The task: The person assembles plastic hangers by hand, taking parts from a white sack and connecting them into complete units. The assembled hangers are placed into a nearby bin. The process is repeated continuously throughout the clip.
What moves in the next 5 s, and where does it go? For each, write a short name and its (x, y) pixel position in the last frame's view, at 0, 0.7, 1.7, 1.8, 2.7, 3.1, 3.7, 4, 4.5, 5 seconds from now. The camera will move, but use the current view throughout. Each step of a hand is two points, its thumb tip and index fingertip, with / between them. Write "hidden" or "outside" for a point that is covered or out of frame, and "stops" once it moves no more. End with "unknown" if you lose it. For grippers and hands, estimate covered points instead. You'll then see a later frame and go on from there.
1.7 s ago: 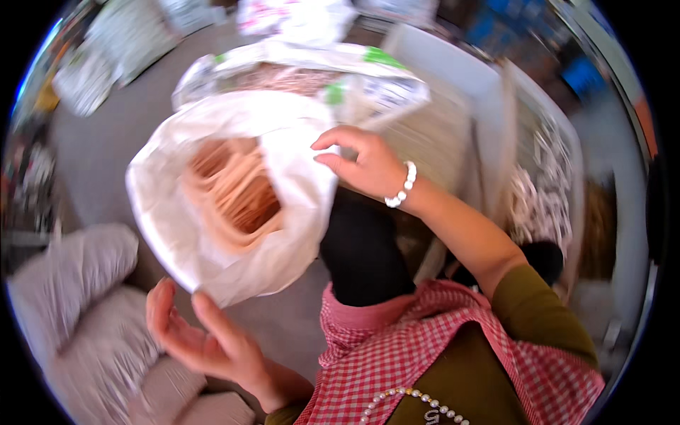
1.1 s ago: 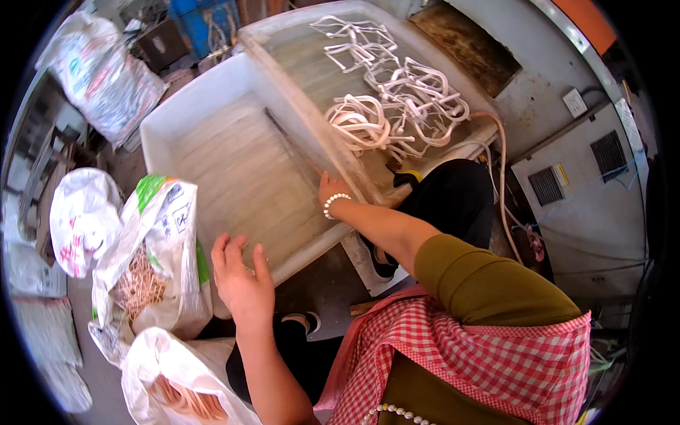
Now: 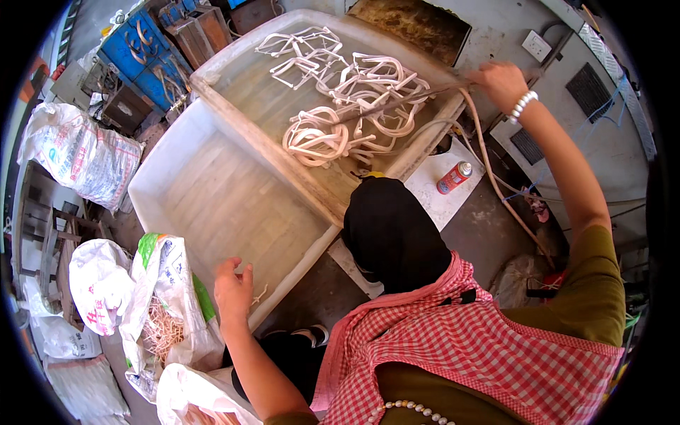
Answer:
long thin stick: (402, 101) (368, 139) (318, 171) (319, 179) (340, 83) (321, 83) (338, 77) (318, 84) (320, 67) (303, 70)
small bunch of pink plastic handles: (316, 136) (316, 142) (228, 204) (232, 217) (273, 233) stops
tangle of pale plastic handle frames: (301, 55) (301, 55) (301, 55) (301, 55) (301, 55) (301, 52) (301, 50) (295, 55) (295, 54) (275, 54)
left hand: (247, 268)/(237, 262) (259, 281)/(249, 272) (275, 275)/(265, 263) (278, 273)/(268, 262) (280, 291)/(269, 282) (279, 305)/(269, 296) (279, 304)/(270, 294) (279, 302)/(271, 293) (283, 302)/(275, 293) (285, 298)/(276, 287)
right hand: (483, 82)/(473, 74) (410, 139)/(408, 134) (399, 162)/(391, 148) (397, 164)/(388, 152) (370, 100)/(375, 101) (344, 116)/(344, 120) (344, 85)/(345, 86) (328, 84)/(328, 87) (347, 78)/(347, 77) (326, 88)/(326, 85)

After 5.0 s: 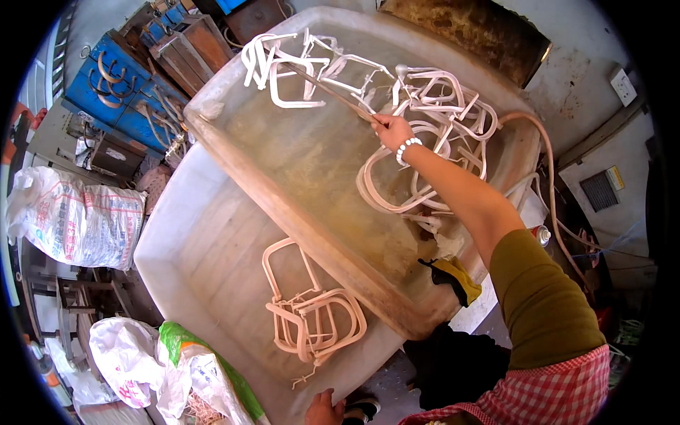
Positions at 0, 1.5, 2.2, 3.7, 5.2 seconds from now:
long thin stick: (338, 97) (385, 378) (537, 206) (510, 241) (473, 204)
tangle of pale plastic handle frames: (292, 69) (239, 332) (275, 339) stops
large tangle of pale plastic handles: (436, 122) (436, 122) (436, 122) (436, 122) (380, 127)
left hand: (342, 400)/(331, 387) (352, 398)/(338, 387) (359, 396)/(346, 387) (357, 395)/(345, 382) (357, 400)/(344, 390)
right hand: (374, 124)/(372, 117) (527, 347)/(510, 337) (625, 242)/(622, 224) (595, 288)/(596, 268) (526, 256)/(523, 246)

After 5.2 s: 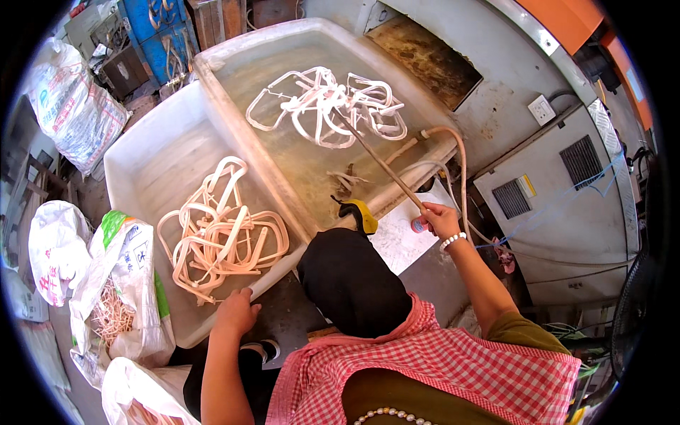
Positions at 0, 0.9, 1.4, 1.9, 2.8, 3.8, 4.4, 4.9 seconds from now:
long thin stick: (380, 161) (384, 102) (358, 121) (338, 137) (344, 148) (319, 124) (365, 128) (342, 131)
large tangle of pale plastic handles: (329, 106) (327, 66) (326, 91) (320, 104) (301, 106) (289, 103) (267, 97) (267, 97)
right hand: (422, 210)/(421, 206) (428, 178)/(422, 171) (392, 173)/(391, 168) (365, 169)/(367, 166) (375, 175)/(375, 173) (351, 158)/(349, 153) (382, 163)/(383, 159) (379, 169)/(377, 163)

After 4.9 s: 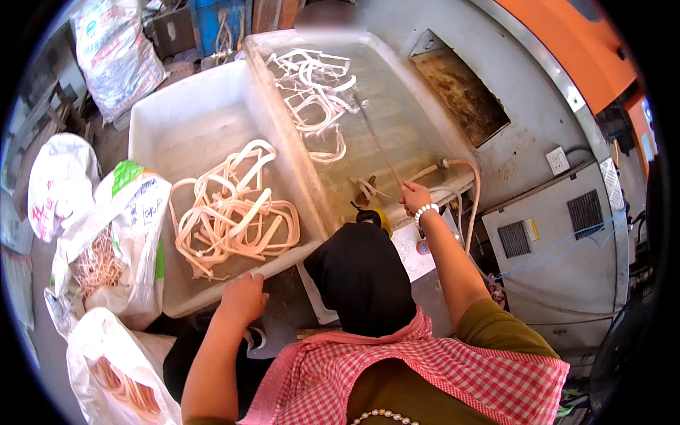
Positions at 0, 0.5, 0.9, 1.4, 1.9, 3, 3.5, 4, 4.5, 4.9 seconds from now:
long thin stick: (378, 142) (291, 167) (276, 170) (276, 177) stops
stack of curved pink plastic handles: hidden hidden hidden (253, 217) (227, 207) (223, 211) (221, 225) (243, 243) (235, 289) (256, 323)
left hand: (266, 297)/(257, 284) (272, 294)/(263, 282) (265, 290)/(259, 279) (273, 291)/(271, 288) (271, 296)/(269, 291) (210, 269)/(215, 269) (196, 234)/(199, 222) (198, 236)/(225, 231) (245, 283)/(256, 277) (274, 350)/(284, 345)
right hand: (402, 186)/(401, 180) (326, 202)/(319, 187) (313, 208)/(308, 199) (235, 233)/(255, 236) (209, 192)/(211, 194) (239, 232)/(234, 234) (241, 240)/(232, 226) (247, 290)/(237, 278) (301, 288)/(277, 271) (312, 265)/(268, 273)

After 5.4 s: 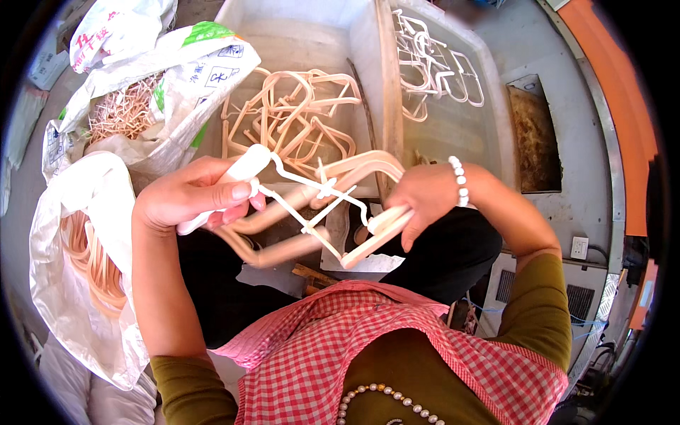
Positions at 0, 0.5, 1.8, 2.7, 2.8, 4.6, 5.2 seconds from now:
stack of curved pink plastic handles: (297, 207) (328, 127) (210, 144) (310, 146) (308, 146) (265, 125) (293, 172)
left hand: (249, 188)/(257, 204) (312, 136)/(300, 150) (237, 137)/(227, 137) (331, 125)/(330, 126) (332, 130)/(331, 130) (320, 176)/(309, 156) (326, 167)/(320, 165)
right hand: (405, 246)/(398, 221) (374, 120)/(383, 131) (450, 129)/(464, 123) (357, 112)/(340, 108) (359, 108)/(339, 104) (367, 191)/(377, 210) (391, 158)/(351, 143)

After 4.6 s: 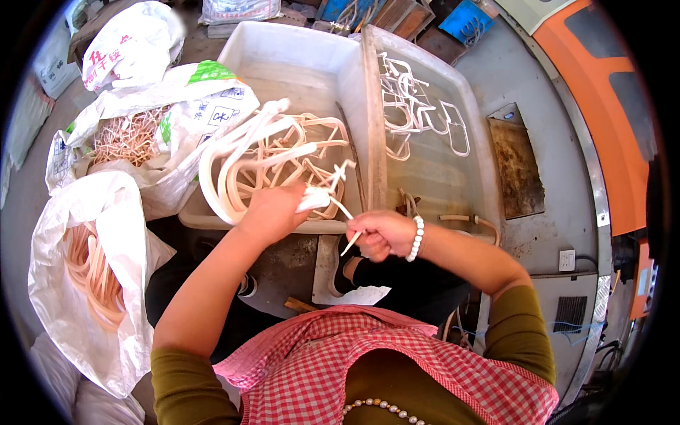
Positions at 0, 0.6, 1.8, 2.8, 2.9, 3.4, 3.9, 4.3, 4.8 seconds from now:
stack of curved pink plastic handles: (260, 165) (285, 206) (278, 202) (247, 187) (262, 192) (173, 159) (163, 157) (148, 162) (163, 164)
thin cross-shaped plastic sprue: hidden hidden hidden hidden hidden (258, 240) (253, 262) (303, 93) hidden
pale plastic handle frame: hidden (494, 182) (439, 159) stops
left hand: (309, 211)/(299, 193) (315, 201)/(309, 200) (306, 195)/(300, 192) (287, 180)/(278, 173) (289, 175)/(291, 173) (180, 126)/(182, 118) (156, 125)/(163, 120) (150, 131)/(151, 129) (162, 126)/(162, 127)
right hand: (351, 222)/(360, 239) (372, 192)/(336, 180) (332, 173)/(322, 138) (450, 65)/(430, 64) outside (273, 259)/(276, 265) (259, 261)/(260, 258) (341, 96)/(332, 111) (285, 179)/(297, 177)

